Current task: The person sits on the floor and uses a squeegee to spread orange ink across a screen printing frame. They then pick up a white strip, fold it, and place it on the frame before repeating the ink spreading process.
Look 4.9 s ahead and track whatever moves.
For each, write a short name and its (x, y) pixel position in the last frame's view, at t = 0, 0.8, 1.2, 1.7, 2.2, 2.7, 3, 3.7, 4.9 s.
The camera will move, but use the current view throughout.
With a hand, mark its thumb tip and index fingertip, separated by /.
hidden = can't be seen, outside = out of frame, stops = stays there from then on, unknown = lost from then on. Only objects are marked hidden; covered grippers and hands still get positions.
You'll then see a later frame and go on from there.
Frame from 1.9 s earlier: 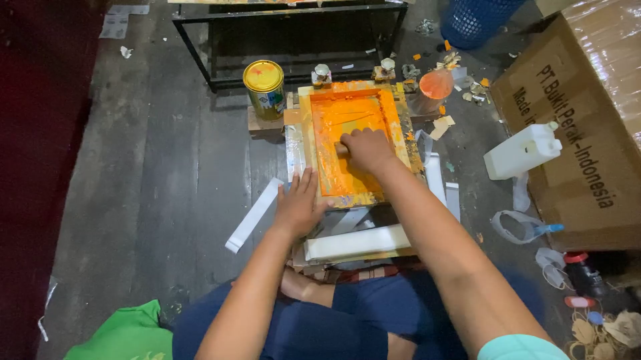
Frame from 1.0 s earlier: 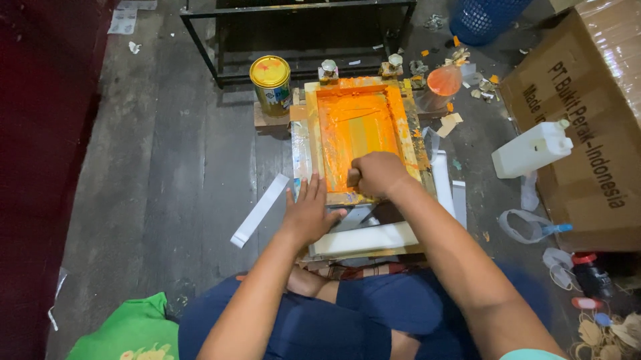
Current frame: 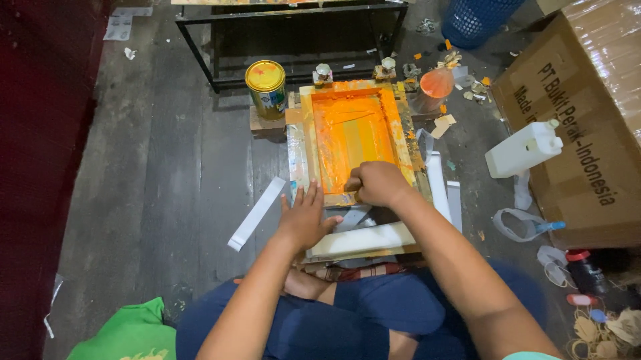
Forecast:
wooden squeegee: (359, 184) (352, 167) (356, 168) (353, 164) (392, 191) (405, 184) (406, 188) (402, 186) (413, 166)
left hand: (341, 217)/(320, 188) (335, 212)/(319, 184) (337, 214)/(320, 186) (335, 208)/(319, 179) (336, 215)/(321, 191) (329, 202)/(319, 188) (326, 201)/(319, 188) (326, 201)/(319, 187) (367, 229)/(361, 222)
right hand: (367, 190)/(357, 187) (360, 180)/(347, 165) (362, 179)/(347, 169) (359, 177)/(347, 156) (402, 203)/(382, 183) (414, 196)/(389, 175) (404, 204)/(384, 183) (395, 203)/(381, 179) (397, 193)/(396, 179)

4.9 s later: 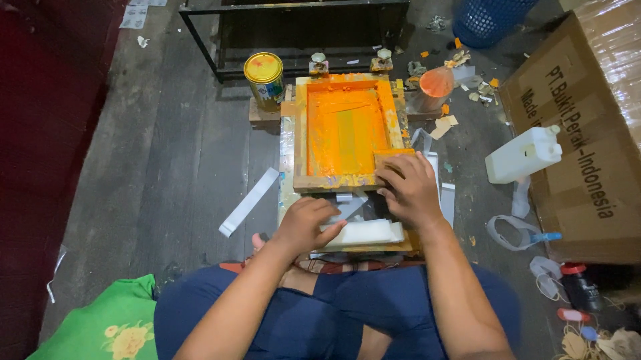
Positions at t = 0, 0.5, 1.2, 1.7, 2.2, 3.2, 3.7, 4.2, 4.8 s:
wooden squeegee: (395, 163) (399, 148) (401, 147) (400, 147) (399, 154) (390, 173) stops
translucent white strip: (345, 197) (345, 197) (345, 197) (344, 191) (342, 198) (332, 189) (338, 184) (338, 184) (354, 191)
left hand: (344, 222)/(339, 215) (349, 230)/(345, 205) (352, 232)/(345, 213) (347, 225)/(346, 212) (325, 210)/(332, 199) (285, 190)/(276, 186) (292, 186)/(288, 179) (292, 187)/(287, 184) (302, 193)/(298, 192)
right hand: (381, 189)/(380, 175) (386, 176)/(386, 157) (385, 174)/(387, 156) (385, 176)/(387, 157) (388, 181)/(391, 160) (363, 220)/(363, 179) (379, 187)/(374, 180) (382, 182)/(377, 175) (363, 196)/(355, 177)

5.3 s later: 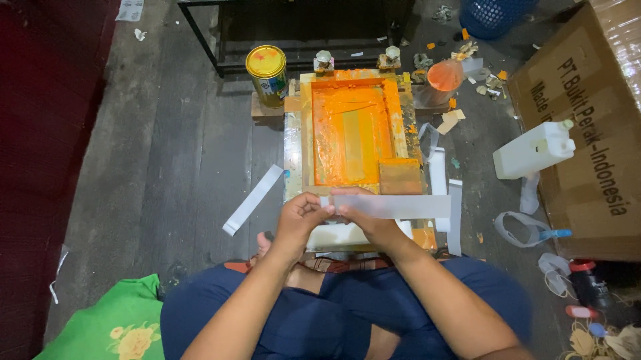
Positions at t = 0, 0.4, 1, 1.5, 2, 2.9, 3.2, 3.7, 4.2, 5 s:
translucent white strip: (386, 206) (386, 206) (373, 198) (343, 192) (323, 184) (321, 180) (317, 183) (309, 195) (310, 204) (319, 195)
left hand: (336, 208)/(329, 207) (340, 211)/(332, 209) (318, 200)/(313, 200) (292, 188)/(287, 190) (273, 181)/(268, 184) (283, 178)/(282, 174) (299, 184)/(298, 172) (327, 199)/(328, 179) (339, 207)/(340, 188) (322, 197)/(317, 179)
right hand: (338, 209)/(332, 192) (339, 209)/(333, 195) (354, 196)/(347, 185) (359, 193)/(354, 180) (370, 185)/(364, 171) (378, 178)/(369, 167) (374, 181)/(365, 170) (357, 198)/(353, 181) (348, 211)/(347, 190) (368, 198)/(364, 180)

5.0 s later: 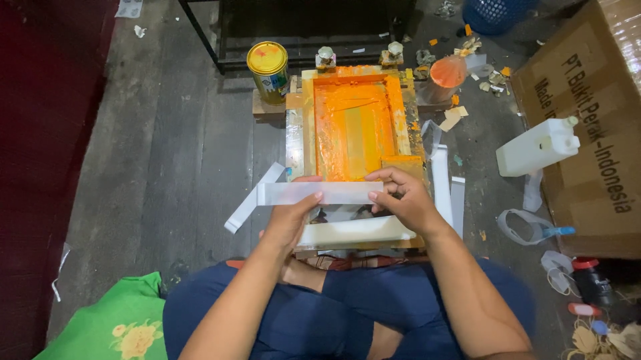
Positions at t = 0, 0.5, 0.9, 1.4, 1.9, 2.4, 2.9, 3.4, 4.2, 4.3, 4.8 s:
translucent white strip: (320, 193) (334, 181) (336, 179) (340, 177) (347, 176) (354, 191) (361, 188) (379, 201) (388, 214) (389, 215) (386, 210)
left hand: (324, 195)/(319, 177) (309, 183)/(301, 171) (297, 177)/(293, 170) (292, 176)/(288, 169) (294, 180)/(291, 175) (292, 190)/(296, 185) (301, 194)/(299, 178) (332, 208)/(327, 190) (347, 219)/(341, 201) (346, 218)/(340, 200) (334, 213)/(331, 196)
right hand: (370, 196)/(366, 178) (383, 186)/(380, 165) (387, 184)/(382, 163) (388, 182)/(386, 163) (395, 176)/(394, 169) (422, 194)/(411, 187) (407, 187)/(414, 166) (362, 205)/(356, 200) (351, 213)/(348, 199) (354, 214)/(349, 199) (364, 208)/(358, 194)

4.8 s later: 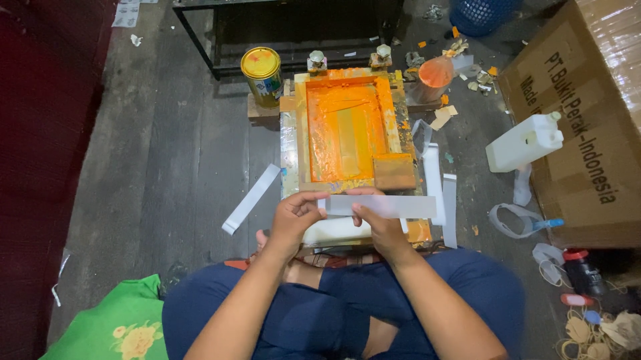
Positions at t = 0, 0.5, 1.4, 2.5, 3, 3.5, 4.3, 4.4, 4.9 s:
translucent white strip: (377, 206) (358, 202) (332, 190) (333, 186) (309, 208) (314, 206) (326, 201) (329, 199) (336, 196)
left hand: (326, 211)/(323, 194) (303, 205)/(305, 187) (276, 195)/(276, 180) (289, 187)/(284, 169) (342, 214)/(343, 190) (335, 210)/(336, 195) (322, 202)/(322, 189) (320, 202)/(319, 189) (316, 199)/(314, 185)
right hand: (355, 204)/(349, 191) (361, 200)/(356, 187) (377, 192)/(374, 178) (380, 190)/(377, 176) (350, 211)/(349, 196) (354, 210)/(356, 198) (370, 201)/(373, 188) (374, 199)/(376, 186) (382, 193)/(384, 182)

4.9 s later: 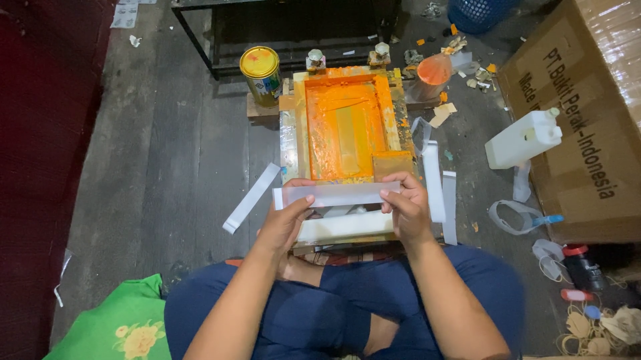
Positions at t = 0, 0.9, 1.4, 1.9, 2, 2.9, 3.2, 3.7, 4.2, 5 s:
translucent white strip: (337, 194) (344, 191) (343, 191) (344, 191) (343, 191) (302, 170) (255, 165) (244, 182) (252, 201) (252, 202)
left hand: (316, 197)/(315, 184) (311, 194)/(308, 183) (313, 194)/(308, 183) (313, 195)/(308, 184) (313, 195)/(308, 184) (254, 181)/(255, 172) (217, 191)/(219, 182) (220, 213)/(221, 202) (231, 222)/(233, 217) (227, 223)/(229, 221)
right hand: (382, 191)/(384, 179) (387, 187)/(390, 176) (387, 188)/(391, 175) (388, 187)/(391, 176) (387, 188)/(391, 176) (355, 170)/(351, 165) (295, 153)/(291, 149) (262, 152)/(257, 148) (270, 171)/(265, 169) (275, 173)/(269, 164)

